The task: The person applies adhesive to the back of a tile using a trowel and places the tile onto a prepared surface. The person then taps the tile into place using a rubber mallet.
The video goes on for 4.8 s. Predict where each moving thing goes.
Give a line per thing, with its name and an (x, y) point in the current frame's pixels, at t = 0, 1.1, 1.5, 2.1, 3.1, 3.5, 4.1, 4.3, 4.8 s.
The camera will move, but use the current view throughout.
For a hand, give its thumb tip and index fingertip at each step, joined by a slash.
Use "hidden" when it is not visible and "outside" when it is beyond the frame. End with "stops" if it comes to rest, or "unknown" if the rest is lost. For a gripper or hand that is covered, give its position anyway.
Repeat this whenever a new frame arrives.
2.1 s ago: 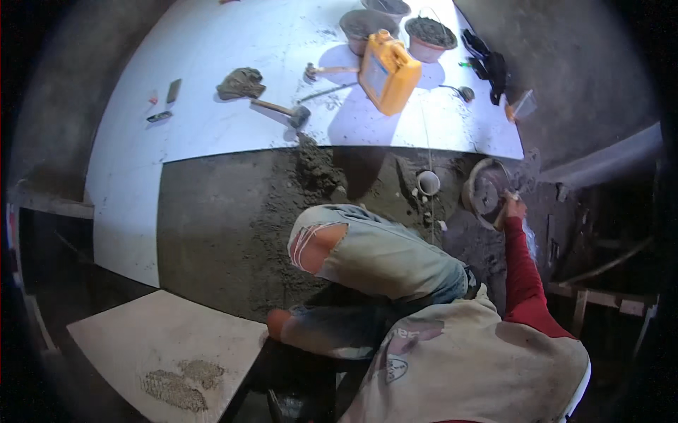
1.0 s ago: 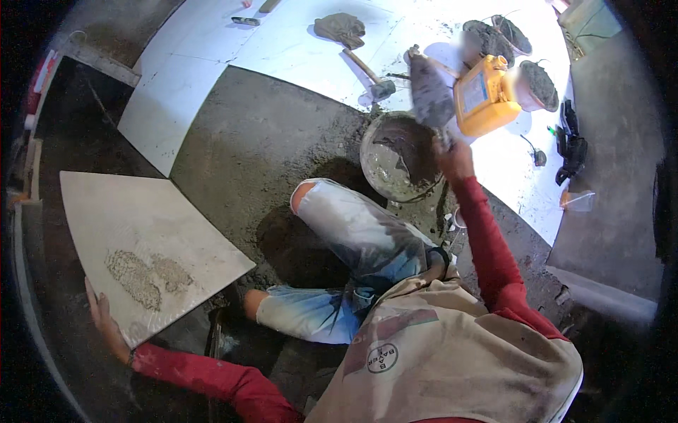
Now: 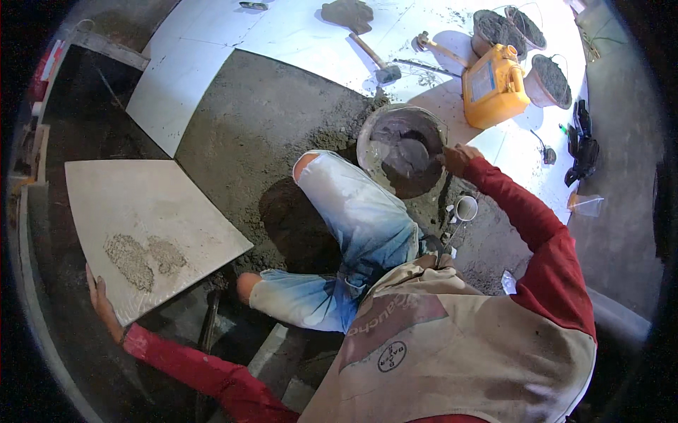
large white square tile: (145, 231) (145, 229) (142, 230) (136, 229) (132, 225) (130, 219) (131, 217) (132, 223) (136, 229)
metal trowel: (418, 155) (423, 170) (396, 155) (201, 158) (175, 166) (139, 169) (147, 171) (138, 180) (179, 175)
left hand: (98, 277)/(91, 263) (98, 275)/(89, 260) (92, 265)/(86, 260) (100, 274)/(89, 273) (96, 284)/(81, 288) (96, 273)/(84, 281) (98, 265)/(87, 271) (97, 272)/(86, 279) (97, 284)/(84, 287)
right hand: (439, 159)/(447, 154) (434, 200)/(444, 197) (405, 188)/(410, 192) (216, 170)/(221, 166) (188, 174)/(191, 170) (145, 191)/(150, 185) (163, 187)/(167, 183) (159, 192)/(160, 184) (190, 188)/(195, 188)

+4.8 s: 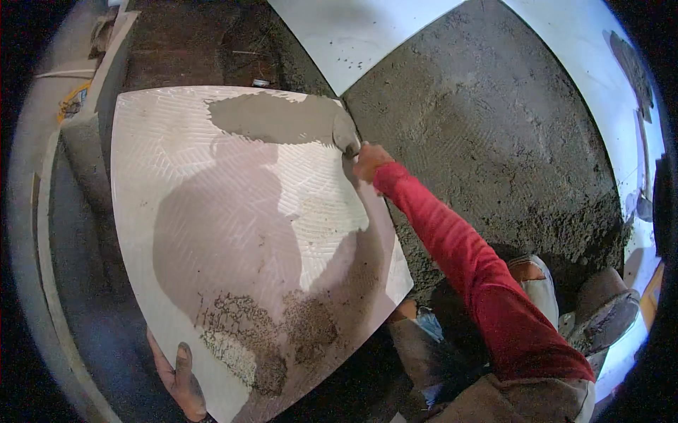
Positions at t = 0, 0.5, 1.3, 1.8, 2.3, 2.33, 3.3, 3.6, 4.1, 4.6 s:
large white square tile: (254, 233) (254, 226) (240, 231) (243, 237) (236, 262) (238, 266) (261, 227) (270, 227) (281, 256) (253, 267)
metal trowel: (345, 132) (347, 114) (180, 98) (336, 119) (163, 175) (157, 193) (588, 320) (585, 320) (586, 329) (335, 158)
left hand: (181, 348)/(154, 324) (181, 348)/(152, 323) (186, 344)/(157, 312) (183, 345)/(158, 312) (189, 337)/(162, 301) (190, 334)/(164, 298) (165, 258)/(150, 232) (169, 255)/(151, 228) (160, 295)/(169, 264) (167, 299)/(161, 271)
right hand: (358, 162)/(364, 161) (358, 143)/(367, 142) (216, 124)/(212, 109) (346, 147)/(353, 145) (215, 223)/(220, 202) (216, 241)/(223, 223) (592, 344)/(594, 342) (577, 350)/(575, 347) (571, 364)/(573, 356) (384, 206)/(387, 198)

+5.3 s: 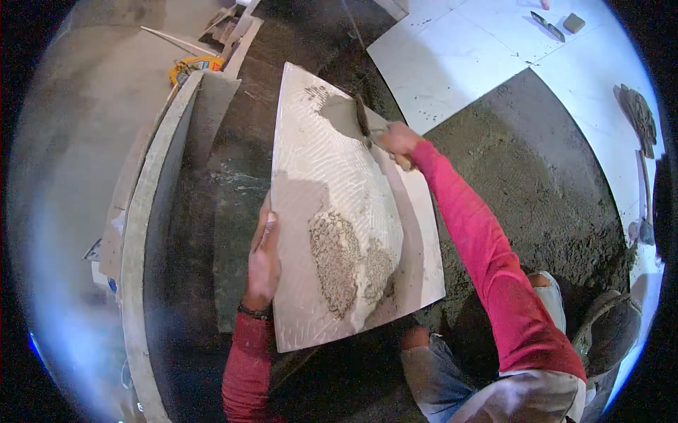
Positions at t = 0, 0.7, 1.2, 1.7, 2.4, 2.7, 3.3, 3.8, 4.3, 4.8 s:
large white square tile: (347, 211) (350, 207) (351, 210) (350, 207) (360, 202) (350, 214) (352, 209) (346, 209) (346, 211) (358, 216)
metal trowel: (364, 122) (306, 96) (312, 141) (368, 126) (370, 131) (303, 158) (348, 162) (311, 141) (340, 145) (497, 285)
left hand: (268, 214)/(270, 194) (272, 209)/(276, 189) (275, 210)/(278, 188) (266, 217)/(275, 197) (269, 213)/(278, 200) (262, 214)/(272, 198) (246, 212)/(276, 196) (244, 205)/(276, 185) (245, 213)/(273, 195) (245, 205)/(254, 187)
right hand: (380, 141)/(386, 146) (330, 124)/(336, 120) (351, 168)/(350, 152) (389, 147)/(390, 142) (397, 154)/(398, 150) (341, 192)/(342, 177) (363, 200)/(371, 195) (331, 183)/(337, 171) (359, 175)/(366, 171) (519, 326)/(528, 309)

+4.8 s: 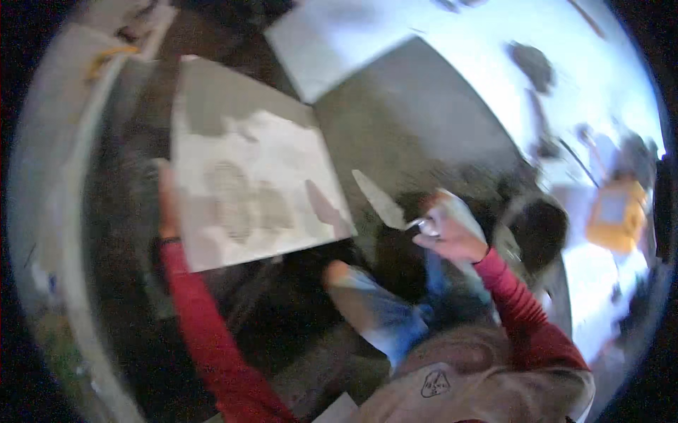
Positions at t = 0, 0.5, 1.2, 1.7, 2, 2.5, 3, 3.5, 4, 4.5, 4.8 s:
metal trowel: (386, 206) (541, 239) (511, 234) (519, 242) (484, 201) (330, 134) (328, 134) (327, 128) (326, 134) (278, 131) (301, 131)
left hand: (158, 173)/(165, 161) (167, 154)/(178, 146) (168, 158)/(179, 152) (170, 164)/(181, 160) (180, 162)/(193, 164) (168, 182)/(174, 184) (162, 187)/(170, 185) (166, 183)/(165, 186) (170, 183)/(166, 186) (172, 179)/(174, 183) (170, 180)/(173, 186)
right hand: (420, 239)/(425, 224) (560, 252)/(567, 254) (526, 257)/(528, 264) (525, 272)/(527, 278) (485, 236)/(485, 231) (346, 158)/(349, 153) (341, 152)/(345, 151) (338, 149)/(342, 147) (340, 148)/(346, 147) (297, 160)/(300, 155) (316, 158)/(322, 156)

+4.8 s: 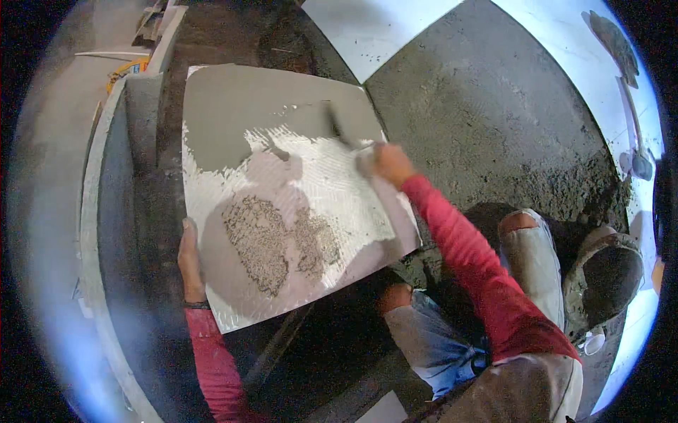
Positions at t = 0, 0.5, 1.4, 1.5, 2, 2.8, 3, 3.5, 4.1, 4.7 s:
large white square tile: (290, 182) (283, 190) (273, 197) (279, 194) (300, 180) (299, 170) (298, 169) (292, 178) (259, 206) (240, 228)
metal trowel: (341, 129) (273, 139) (228, 183) (241, 216) (610, 301) (598, 265) (589, 269) (598, 284) (293, 177) (243, 168)
left hand: (182, 223)/(193, 219) (192, 224)/(207, 218) (183, 215)/(183, 204) (190, 210)/(194, 198) (200, 189)/(214, 178) (197, 190)/(210, 181) (199, 187)/(210, 177) (191, 211)/(196, 198) (198, 253)/(211, 226) (191, 256)/(203, 226)
right hand: (362, 163)/(371, 159) (314, 160)/(319, 149) (268, 220)/(276, 202) (300, 254)/(301, 229) (615, 338)/(625, 331) (596, 298)/(603, 300) (586, 302)/(594, 300) (578, 319)/(577, 312) (337, 229)/(342, 207) (292, 189)/(306, 184)

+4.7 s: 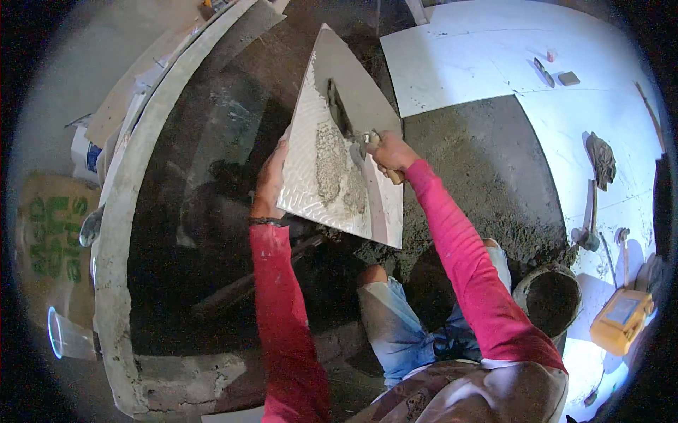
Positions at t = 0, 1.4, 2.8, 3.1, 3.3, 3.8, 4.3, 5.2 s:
large white square tile: (344, 143) (347, 143) (345, 147) (348, 148) (340, 157) (342, 156) (346, 159) (341, 153)
metal trowel: (341, 114) (344, 115) (332, 195) (327, 186) (322, 258) (311, 238) (336, 229) (381, 173)
right hand: (369, 147)/(377, 150) (363, 147)/(371, 131) (361, 238)/(364, 217) (352, 237)/(361, 227) (355, 284)/(361, 272) (338, 280)/(349, 270) (354, 273)/(362, 266) (388, 188)/(391, 191)

